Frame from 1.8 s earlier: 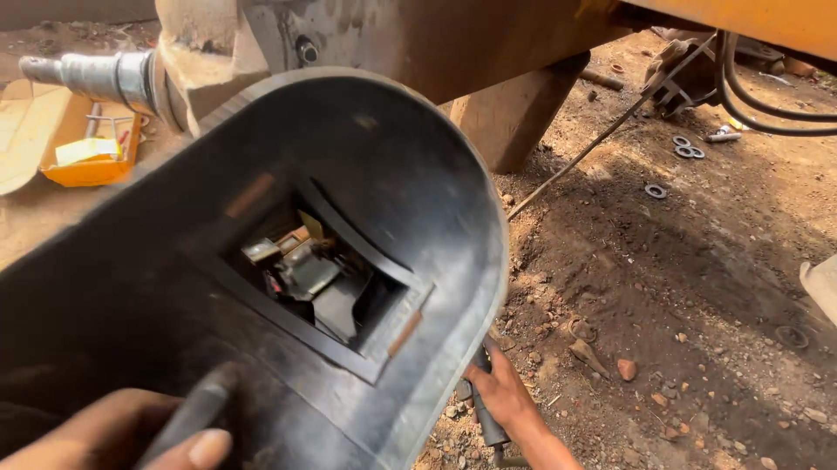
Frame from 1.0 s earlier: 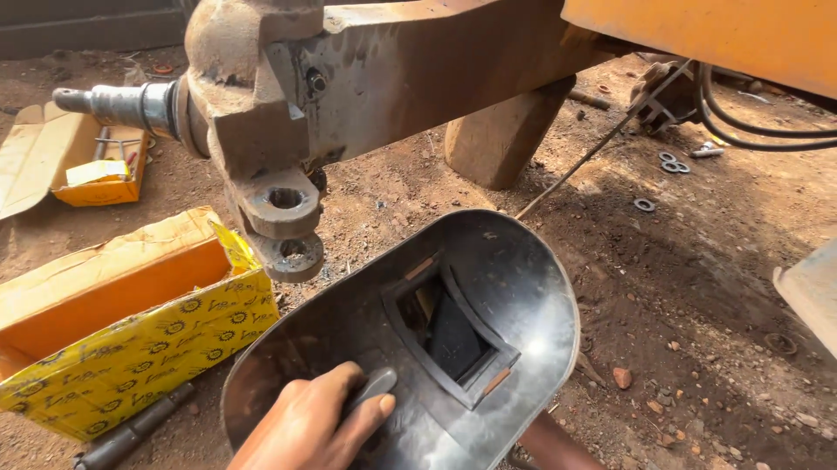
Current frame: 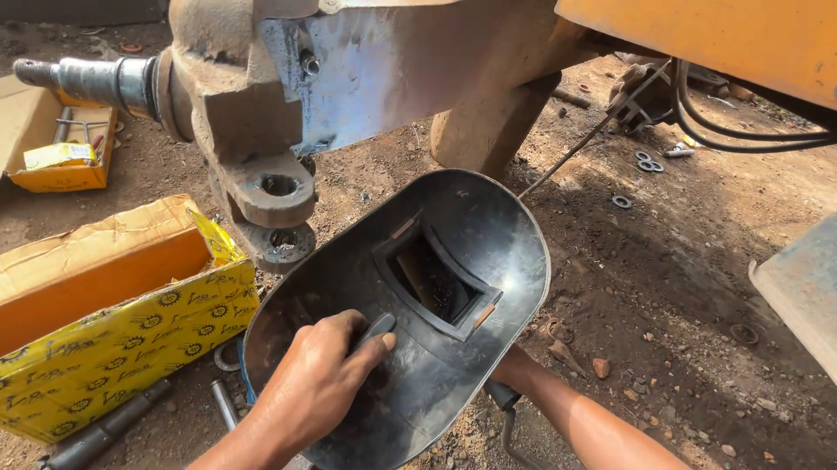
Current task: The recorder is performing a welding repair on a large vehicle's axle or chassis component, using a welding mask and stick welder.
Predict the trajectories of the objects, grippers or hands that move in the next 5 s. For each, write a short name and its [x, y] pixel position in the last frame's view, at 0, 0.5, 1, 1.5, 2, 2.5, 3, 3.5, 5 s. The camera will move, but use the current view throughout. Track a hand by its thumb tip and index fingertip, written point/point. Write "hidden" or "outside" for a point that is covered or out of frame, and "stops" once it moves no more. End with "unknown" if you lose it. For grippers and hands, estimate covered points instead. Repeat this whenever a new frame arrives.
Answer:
black handheld welding shield: [395, 320] [396, 277] [379, 254] [405, 329] [411, 334] [384, 274] [423, 338] [420, 309] [397, 269]
black welding electrode holder: [497, 386] [499, 392] [468, 370] [467, 375] [465, 379] [464, 384] hidden hidden [469, 377]
left hand: [395, 335]/[365, 352] [391, 298]/[363, 312] [389, 277]/[353, 303] [403, 333]/[365, 353] [410, 341]/[368, 364] [378, 296]/[343, 335] [411, 351]/[380, 373] [404, 327]/[372, 348] [380, 296]/[353, 324]
right hand: [452, 357]/[460, 345] [466, 357]/[469, 338] [443, 386]/[463, 362] [436, 381]/[442, 361] [443, 381]/[450, 359] [462, 397]/[459, 362] [446, 384]/[455, 349] [460, 384]/[463, 342] [462, 384]/[466, 344]

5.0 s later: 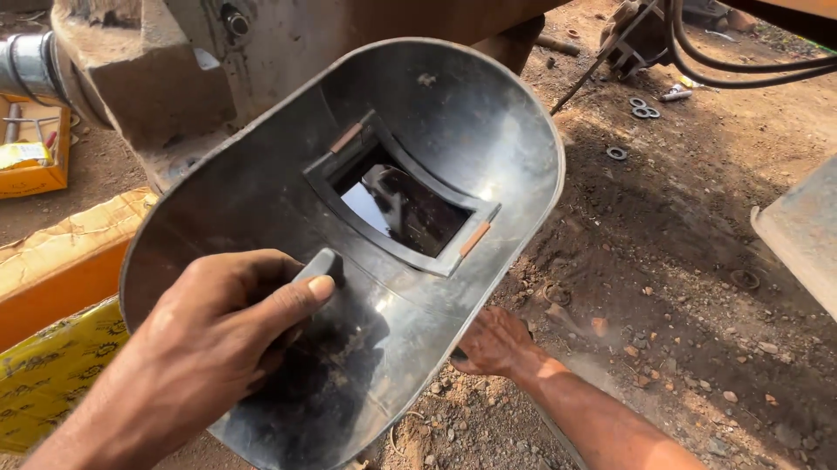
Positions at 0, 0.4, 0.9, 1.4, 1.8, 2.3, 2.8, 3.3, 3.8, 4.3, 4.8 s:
black handheld welding shield: [345, 255] [379, 327] [384, 324] [343, 251] [358, 278] [402, 356] [401, 352] [383, 304] [348, 246] [419, 325] [357, 236]
black welding electrode holder: [459, 354] [461, 358] [464, 364] [468, 370] [467, 387] hidden hidden hidden [453, 392] stops
left hand: [326, 286]/[302, 319] [366, 341]/[338, 348] [359, 347]/[333, 351] [328, 280]/[305, 322] [344, 303]/[316, 334] [380, 371]/[340, 391] [385, 369]/[340, 383] [362, 338]/[336, 346] [320, 303]/[306, 323] [386, 351]/[356, 362] [337, 294]/[327, 318]
right hand: [453, 361]/[455, 320] [436, 361]/[446, 324] [440, 353]/[443, 327] [435, 336]/[442, 315] [435, 341]/[438, 342] [433, 339]/[437, 342] [431, 334]/[435, 338] [441, 331]/[445, 336] [433, 346]/[442, 347] [433, 344]/[438, 347] [433, 340]/[438, 334]

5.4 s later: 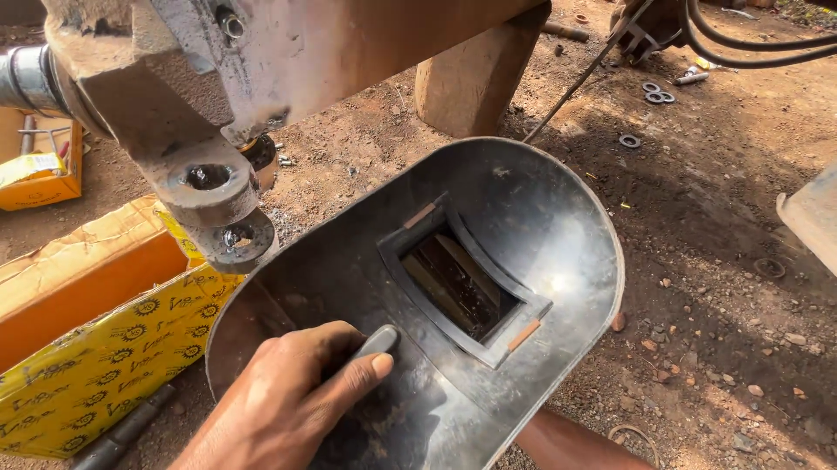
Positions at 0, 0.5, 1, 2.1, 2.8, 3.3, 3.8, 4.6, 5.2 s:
black handheld welding shield: [415, 326] [350, 259] [353, 287] [334, 266] [382, 326] [348, 253] [330, 263] [353, 293] [362, 287]
left hand: [382, 360]/[359, 365] [330, 291]/[321, 325] [333, 318]/[310, 355] [309, 295]/[283, 358] [346, 351]/[330, 372] [319, 296]/[300, 334] [299, 309]/[278, 344] [324, 328]/[305, 361] [335, 328]/[318, 351]
right hand: [460, 345]/[467, 349] [473, 330]/[483, 336] [456, 339]/[476, 340] [482, 332]/[486, 330] [465, 335]/[479, 332] [437, 362]/[457, 341] [444, 367]/[464, 359] [459, 340]/[462, 343] [456, 331]/[461, 341]

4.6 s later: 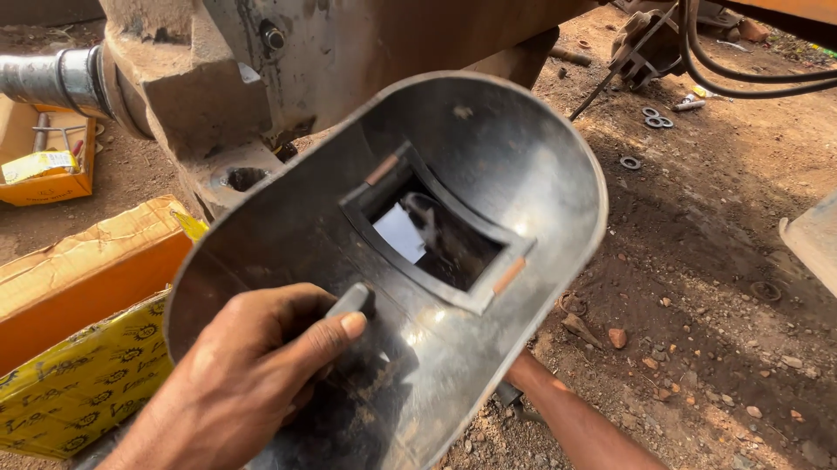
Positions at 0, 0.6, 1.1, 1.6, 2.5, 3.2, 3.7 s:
black handheld welding shield: [386, 290] [393, 285] [395, 306] [383, 278] [398, 307] [368, 251] [414, 306]
black welding electrode holder: [507, 390] [504, 390] [501, 402] [497, 392] hidden [483, 391] hidden
left hand: [361, 321]/[338, 353] [370, 322]/[349, 344] [369, 335]/[349, 354] [362, 323]/[346, 337] [374, 342]/[351, 351] [347, 300]/[331, 322] [376, 340]/[356, 346]
right hand: [464, 343]/[466, 347] [462, 334]/[466, 344] [453, 339]/[459, 343] [461, 335]/[461, 334] [446, 334]/[450, 331] [457, 342]/[458, 348] [453, 344]/[455, 342]

